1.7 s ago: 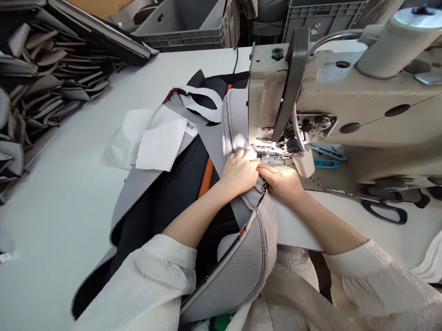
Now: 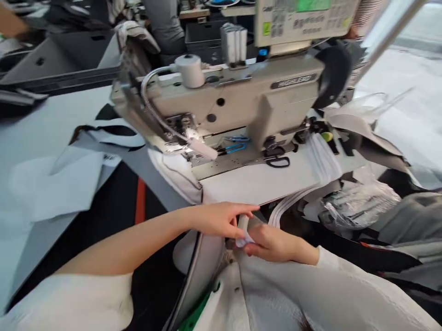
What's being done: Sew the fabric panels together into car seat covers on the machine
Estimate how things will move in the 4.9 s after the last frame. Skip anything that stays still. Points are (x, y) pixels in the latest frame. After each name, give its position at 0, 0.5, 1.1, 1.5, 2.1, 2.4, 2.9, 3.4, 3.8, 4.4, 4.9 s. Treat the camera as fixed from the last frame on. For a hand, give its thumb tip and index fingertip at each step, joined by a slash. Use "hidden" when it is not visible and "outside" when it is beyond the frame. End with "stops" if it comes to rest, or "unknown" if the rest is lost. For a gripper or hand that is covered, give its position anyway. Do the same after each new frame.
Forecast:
black and grey car seat cover with orange stripe: (124, 207) (124, 207) (114, 212) (115, 212) (112, 213) (111, 212) (113, 213) (103, 206) (94, 209) (101, 200) (93, 192)
white striped fabric strip: (259, 232) (245, 214) (220, 210) (213, 205) (209, 207) (208, 207) (207, 209) (208, 205) (211, 205) (217, 202) (213, 202)
right hand: (248, 243)/(254, 247) (267, 243)/(278, 256) (207, 199)/(199, 196) (196, 179)/(193, 175) (195, 183)/(192, 172) (195, 191)/(189, 171) (192, 189)/(189, 167) (200, 173)/(197, 172) (197, 179)/(187, 171) (194, 172)/(188, 167) (194, 177)/(201, 181)

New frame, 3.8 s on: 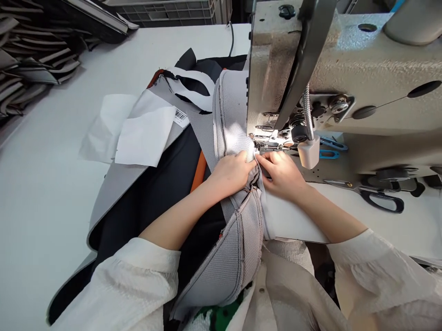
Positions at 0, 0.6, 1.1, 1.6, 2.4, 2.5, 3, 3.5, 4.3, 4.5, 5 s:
black and grey car seat cover with orange stripe: (178, 179) (187, 172) (180, 158) (176, 185) (176, 146) (177, 147) (183, 158) (173, 160) (192, 151) (191, 158) (176, 168)
white striped fabric strip: (267, 207) (273, 205) (274, 207) (277, 211) (276, 212) (278, 214) (276, 217) (277, 222) (267, 191) (267, 191) (270, 208)
left hand: (244, 168)/(254, 165) (250, 166)/(255, 162) (249, 155)/(255, 155) (255, 170)/(252, 170) (250, 154)/(246, 161) (249, 155)/(247, 161) (252, 157)/(254, 154) (240, 167)/(250, 154) (248, 157)/(243, 163) (246, 164)/(247, 166) (247, 170)/(250, 168)
right hand: (264, 172)/(255, 157) (262, 161)/(255, 152) (264, 169)/(269, 177) (267, 166)/(258, 162) (267, 183)/(266, 187) (265, 187)/(267, 193) (263, 192)/(254, 195) (262, 201)/(264, 208) (225, 191)/(220, 195) (240, 213)/(242, 217) (265, 162)/(262, 162)

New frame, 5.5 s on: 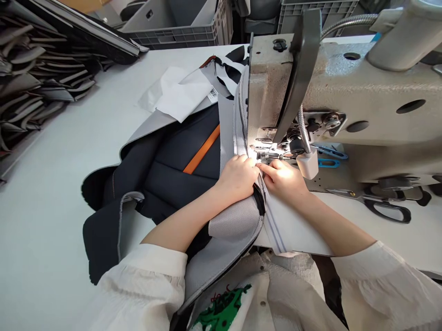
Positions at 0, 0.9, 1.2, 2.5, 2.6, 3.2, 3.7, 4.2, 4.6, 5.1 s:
black and grey car seat cover with orange stripe: (183, 173) (188, 175) (192, 159) (189, 166) (187, 169) (185, 173) (184, 170) (184, 168) (185, 166) (179, 171)
white striped fabric strip: (273, 221) (284, 220) (282, 223) (281, 204) (281, 204) (280, 219) (276, 219) (273, 219) (277, 220) (293, 250)
left hand: (250, 176)/(252, 176) (252, 209)/(259, 176) (219, 164)/(223, 168) (256, 182)/(254, 185) (252, 191)/(255, 185) (247, 195)/(253, 179) (249, 191)/(255, 177) (251, 182)/(256, 169) (252, 181)/(256, 172) (209, 217)/(228, 194)
right hand: (268, 173)/(257, 167) (274, 176)/(285, 184) (278, 180)/(281, 189) (233, 192)/(221, 178) (241, 219)/(227, 213) (265, 169)/(259, 163) (266, 178)/(259, 169) (268, 173)/(258, 164) (261, 182)/(269, 186) (253, 198)/(244, 184)

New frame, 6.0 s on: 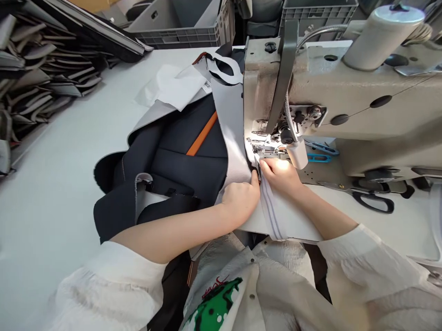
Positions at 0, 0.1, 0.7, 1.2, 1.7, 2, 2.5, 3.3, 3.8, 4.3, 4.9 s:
black and grey car seat cover with orange stripe: (183, 161) (184, 162) (186, 152) (185, 148) (185, 144) (184, 144) (184, 144) (182, 156) (182, 153) (183, 148) (185, 142)
white striped fabric strip: (269, 208) (271, 208) (265, 206) (264, 207) (266, 206) (266, 206) (266, 205) (270, 221) (269, 215) (263, 206) (267, 205)
left hand: (248, 189)/(255, 171) (244, 188)/(253, 173) (244, 181)/(250, 166) (245, 174)/(249, 160) (247, 172)/(251, 160) (248, 170)/(249, 151) (249, 166)/(248, 149) (240, 213)/(255, 192) (246, 203)/(253, 172) (247, 192)/(252, 168) (243, 195)/(249, 170)
right hand: (260, 163)/(260, 170) (259, 166)/(264, 175) (261, 166)/(252, 159) (258, 166)/(252, 161) (260, 165)/(254, 156) (261, 165)/(253, 156) (262, 164)/(254, 155) (246, 174)/(244, 176) (261, 185)/(272, 194) (259, 167)/(252, 163) (262, 165)/(255, 160)

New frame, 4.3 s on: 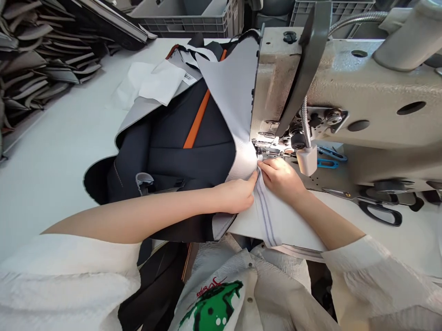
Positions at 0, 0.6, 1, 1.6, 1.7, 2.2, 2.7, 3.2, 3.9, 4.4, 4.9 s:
black and grey car seat cover with orange stripe: (183, 145) (186, 140) (186, 132) (188, 124) (189, 123) (189, 115) (189, 111) (183, 116) (156, 138) (150, 137) (145, 135)
white striped fabric strip: (266, 213) (269, 213) (270, 215) (272, 225) (271, 223) (279, 218) (284, 216) (292, 228) (275, 256) (254, 227) (243, 231)
black-handled scissors: (369, 206) (369, 206) (369, 206) (369, 206) (369, 206) (369, 206) (369, 206) (364, 201) (330, 193) (261, 198) (253, 201)
left hand: (249, 195)/(255, 170) (244, 198)/(252, 172) (256, 185)/(256, 164) (239, 184)/(251, 174) (241, 183)/(251, 175) (247, 168)/(253, 164) (248, 162)/(252, 161) (246, 163)/(250, 162) (216, 198)/(220, 192) (229, 175)/(225, 177) (230, 181)/(227, 184)
right hand: (262, 170)/(255, 165) (265, 168)/(258, 161) (265, 170)/(255, 163) (260, 180)/(263, 190) (268, 168)/(263, 170) (264, 170)/(256, 163) (265, 170)/(259, 161) (365, 219)/(361, 203) (336, 205)/(332, 188) (264, 209)/(258, 194) (256, 203)/(246, 194)

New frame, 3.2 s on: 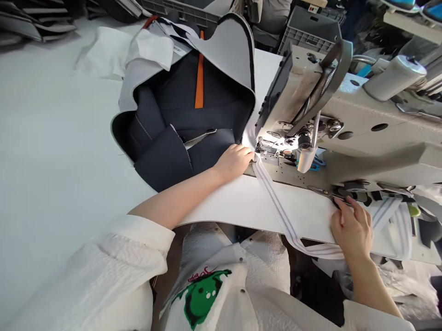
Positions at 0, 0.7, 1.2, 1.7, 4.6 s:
black and grey car seat cover with orange stripe: (190, 106) (162, 123) (156, 121) (152, 118) hidden
white striped fabric strip: (285, 219) (272, 242) (257, 216) (248, 219) hidden
black-handled scissors: (337, 198) (313, 191) (258, 193) (251, 195) (330, 193)
left hand: (246, 159)/(249, 160) (218, 190)/(220, 185) (235, 168)/(230, 170) (237, 173)/(233, 176) unknown
right hand: (338, 211)/(335, 199) (317, 200)/(315, 187) (261, 202)/(256, 188) (254, 197)/(244, 189) (211, 188)/(196, 194)

